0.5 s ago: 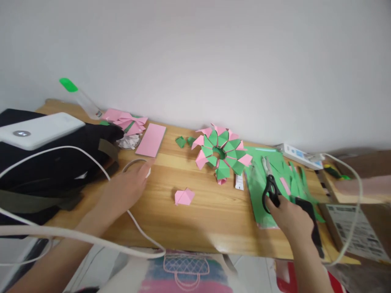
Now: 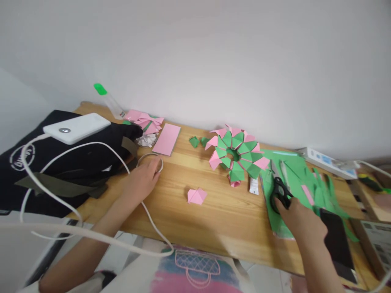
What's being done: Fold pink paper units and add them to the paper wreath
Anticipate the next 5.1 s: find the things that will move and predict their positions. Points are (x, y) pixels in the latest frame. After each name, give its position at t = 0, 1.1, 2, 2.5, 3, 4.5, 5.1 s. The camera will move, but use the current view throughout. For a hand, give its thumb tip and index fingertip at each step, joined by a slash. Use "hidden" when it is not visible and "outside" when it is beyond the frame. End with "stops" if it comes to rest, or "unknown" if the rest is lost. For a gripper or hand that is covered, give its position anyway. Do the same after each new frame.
small piece of white tape: hidden (209, 196) (206, 197) (205, 205) (203, 212) (203, 178) (203, 180)
left hand: (156, 172)/(159, 159) (207, 198)/(215, 189) (203, 198)/(216, 178) (207, 200)/(223, 176) (196, 213)/(213, 184) (191, 201)/(191, 200) (189, 199)/(191, 202)

